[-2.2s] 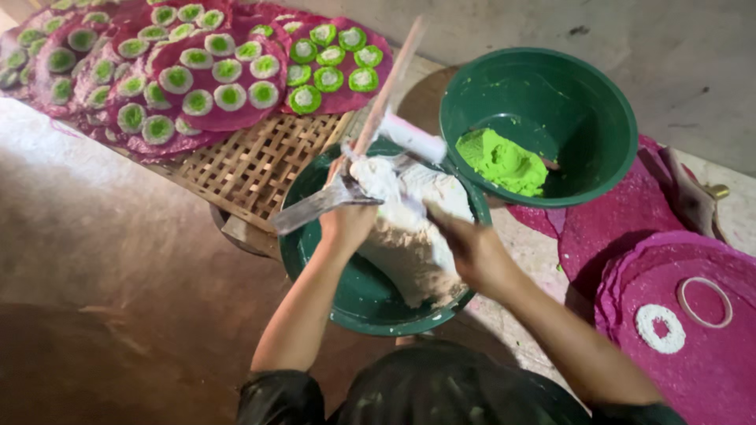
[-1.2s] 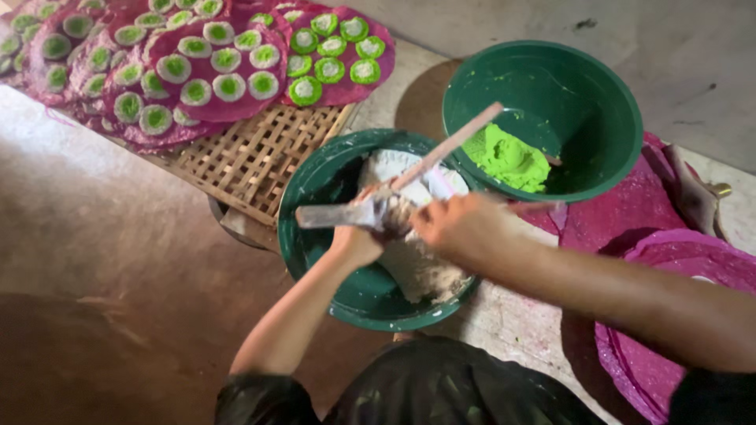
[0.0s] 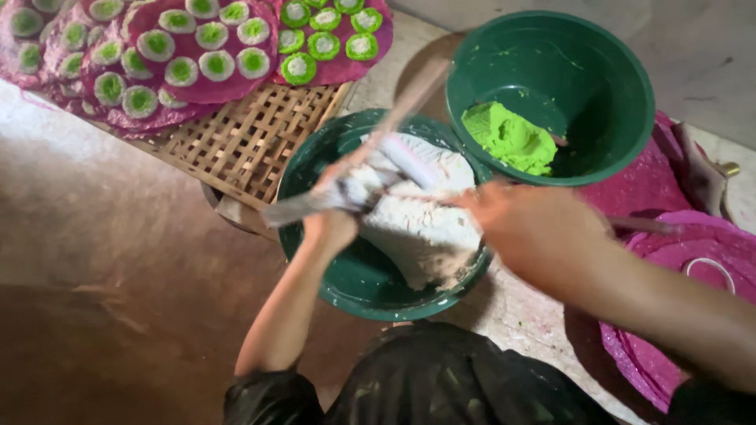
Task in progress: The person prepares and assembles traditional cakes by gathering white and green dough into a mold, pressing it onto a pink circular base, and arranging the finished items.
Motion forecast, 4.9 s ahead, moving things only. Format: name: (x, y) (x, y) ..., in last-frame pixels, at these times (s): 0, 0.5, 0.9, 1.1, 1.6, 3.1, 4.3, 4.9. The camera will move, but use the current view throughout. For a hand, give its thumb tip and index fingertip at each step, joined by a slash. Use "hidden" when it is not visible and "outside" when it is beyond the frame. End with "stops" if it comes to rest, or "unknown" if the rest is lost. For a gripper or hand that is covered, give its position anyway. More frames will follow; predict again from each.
wooden dough press with brass nozzle: (358, 183) (351, 174) (356, 181) (392, 196) (378, 199) (660, 404) outside outside
thin wooden spatula with white dough: (614, 223) (442, 211) (458, 209) (568, 191) (554, 191) (509, 208) stops
thin plastic ring mold: (709, 281) (709, 281) (709, 281) (709, 281) (709, 281) (709, 281) (709, 281) (679, 354)
round tray stacked with pink mats: (691, 307) (691, 307) (691, 307) (691, 307) (691, 307) (691, 307) (751, 390) outside
left hand: (379, 195)/(357, 153) (374, 183)/(344, 136) (371, 184)/(357, 149) (390, 206)/(381, 163) (390, 216)/(384, 173) (608, 404)/(630, 382) (605, 337)/(597, 311) (647, 366)/(662, 360)
right hand: (494, 223)/(466, 201) (458, 231)/(439, 204) (468, 225)/(448, 204) (460, 209)/(450, 205) (456, 215)/(448, 198) outside outside outside

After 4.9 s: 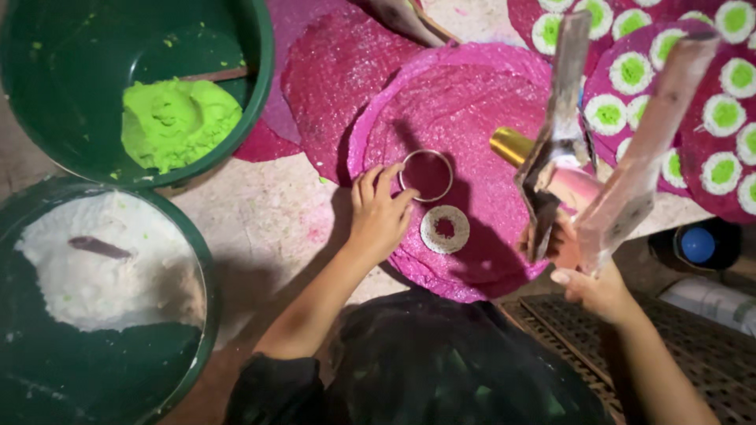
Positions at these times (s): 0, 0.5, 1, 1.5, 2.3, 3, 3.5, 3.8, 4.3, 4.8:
wooden dough press with brass nozzle: (575, 189) (467, 236) (476, 177) (449, 175) (452, 175) (613, 186) (613, 193) (601, 194) (607, 194) (561, 188)
thin plastic ring mold: (425, 176) (429, 197) (429, 197) (429, 197) (429, 197) (429, 185) (427, 179) (427, 175) (434, 148) (438, 135)
left hand: (409, 212)/(415, 196) (348, 171)/(396, 116) (356, 119)/(372, 102) (345, 116)/(355, 114) (344, 101)/(368, 102) (447, 186)/(447, 172) (429, 213)/(441, 151) (435, 198)/(451, 164) (431, 188)/(430, 112) (414, 133)/(420, 99)
right hand: (555, 273)/(558, 213) (531, 245)/(495, 284) (544, 184)/(537, 215) (498, 187)/(504, 234) (498, 193)/(504, 234) (667, 242)/(583, 236) (660, 253)/(581, 225) (644, 252)/(571, 223) (643, 256)/(577, 228) (609, 239)/(554, 220)

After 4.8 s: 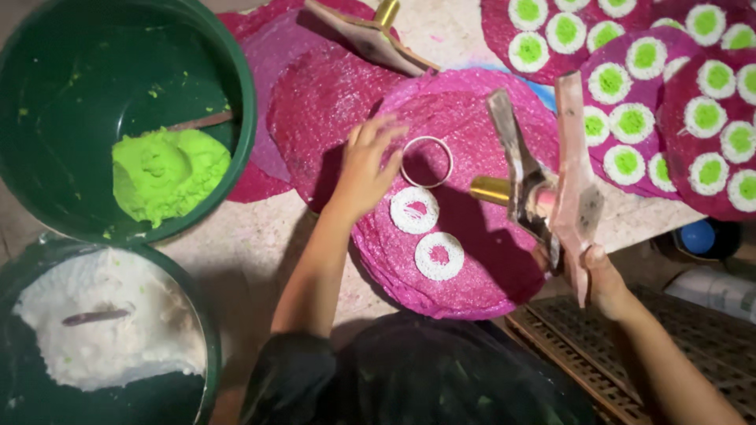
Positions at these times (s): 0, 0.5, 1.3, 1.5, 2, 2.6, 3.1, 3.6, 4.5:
wooden dough press with brass nozzle: (549, 201) (539, 195) (455, 147) (435, 149) (451, 135) (495, 141) (599, 146) (624, 159) (487, 113)
thin plastic ring mold: (426, 162) (426, 162) (426, 162) (426, 162) (426, 162) (426, 162) (432, 165) (471, 123) (478, 131)
left hand: (400, 159)/(403, 126) (381, 223)/(388, 199) (335, 86)/(359, 95) (321, 89)/(341, 101) (348, 74)/(363, 90) (391, 91)/(417, 88) (439, 187)/(417, 125) (474, 147)/(463, 79) (381, 44)/(406, 64)
right hand: (601, 250)/(546, 232) (587, 246)/(529, 221) (493, 154)/(508, 202) (472, 160)/(490, 199) (483, 151)/(494, 159) (549, 159)/(549, 186) (651, 187)/(579, 185) (663, 203)/(606, 204) (522, 119)/(530, 155)

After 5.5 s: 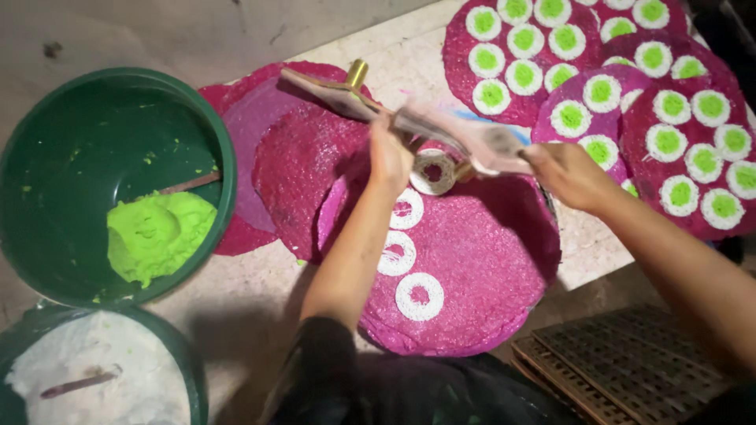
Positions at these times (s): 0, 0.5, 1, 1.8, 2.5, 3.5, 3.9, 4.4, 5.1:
wooden dough press with brass nozzle: (484, 144) (601, 175) (633, 205) (626, 212) (491, 287) outside outside outside outside
thin wooden spatula with white dough: (78, 385) (78, 385) (78, 385) (78, 385) (78, 385) (78, 385) (48, 357) outside (157, 307)
thin plastic ring mold: (432, 171) (440, 166) (437, 167) (431, 164) (444, 210) stops
left hand: (396, 115)/(418, 115) (443, 194)/(455, 169) (440, 188)/(453, 159) (437, 189)/(420, 136) (491, 319)/(497, 248) outside outside outside outside
right hand: (528, 146)/(534, 177) (625, 213)/(575, 224) (645, 246)/(597, 243) (638, 254)/(590, 247) (524, 327)/(536, 298) (171, 340)/(171, 362) (42, 362)/(34, 345) (0, 412)/outside (131, 386)/(120, 389)

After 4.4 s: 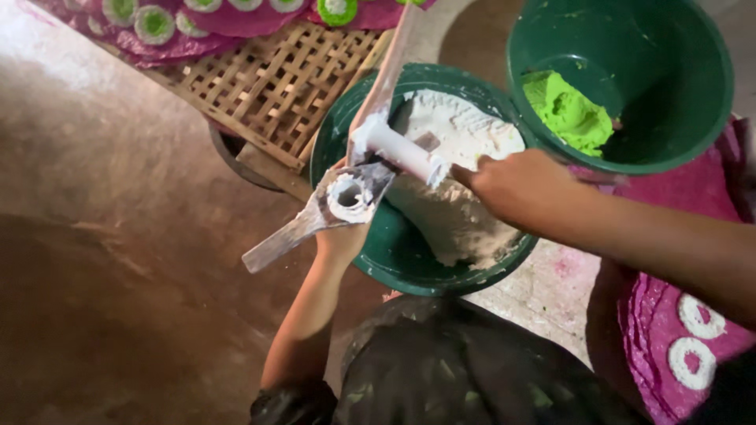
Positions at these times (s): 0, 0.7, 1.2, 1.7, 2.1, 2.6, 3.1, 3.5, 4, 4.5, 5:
wooden dough press with brass nozzle: (358, 177) (357, 175) (416, 214) (411, 203) (429, 206) (432, 200) (413, 161) (420, 149) (587, 266) outside outside
thin wooden spatula with white dough: (463, 175) (556, 234) (533, 218) (540, 214) (631, 227) (635, 246) (486, 240) (484, 231) (498, 250) (510, 267) (510, 267)
round tray stacked with pink mats: (703, 348) (703, 348) (703, 348) (703, 348) (703, 348) (703, 348) (703, 348) (703, 348) (703, 348) (703, 348) outside
left hand: (378, 192)/(356, 163) (381, 189)/(361, 163) (437, 224)/(434, 184) (441, 219)/(417, 176) (445, 214)/(433, 176) (446, 223)/(430, 168) (434, 176)/(416, 136) (431, 175)/(400, 110) (522, 307)/(548, 291) outside outside/(692, 379)
right hand: (489, 186)/(459, 171) (481, 242)/(464, 230) (552, 225)/(532, 220) (581, 235)/(558, 213) (521, 242)/(516, 232) (520, 246)/(507, 220) (502, 265)/(490, 229) (505, 257)/(495, 228) (752, 282)/(692, 176) outside outside

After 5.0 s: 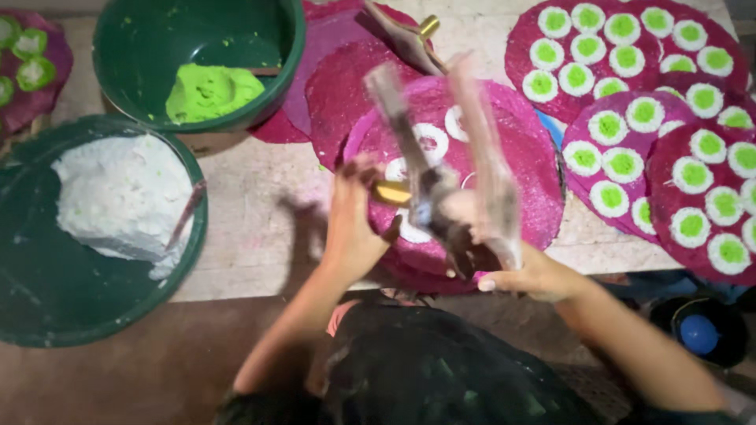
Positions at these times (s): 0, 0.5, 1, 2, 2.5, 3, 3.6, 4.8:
wooden dough press with brass nozzle: (455, 203) (601, 186) (582, 199) (490, 184) (432, 182) (406, 181) (401, 164) (566, 180)
thin plastic ring mold: (475, 192) (475, 192) (475, 192) (385, 181) (379, 183) (379, 183) (379, 183) (436, 174)
round tray stacked with pink mats: (455, 183) (446, 186) (442, 168) stops
left hand: (390, 224)/(361, 179) (359, 228)/(358, 220) (354, 146)/(342, 127) (380, 166)/(371, 164) (340, 124)/(356, 109) (319, 130)/(332, 127) (312, 107)/(335, 107) (439, 194)/(429, 165)
right hand: (484, 288)/(461, 235) (550, 266)/(552, 215) (534, 265)/(535, 225) (508, 233)/(475, 208) (489, 195)/(482, 233) (440, 185)/(455, 233) (436, 179)/(445, 216) (611, 212)/(542, 200)

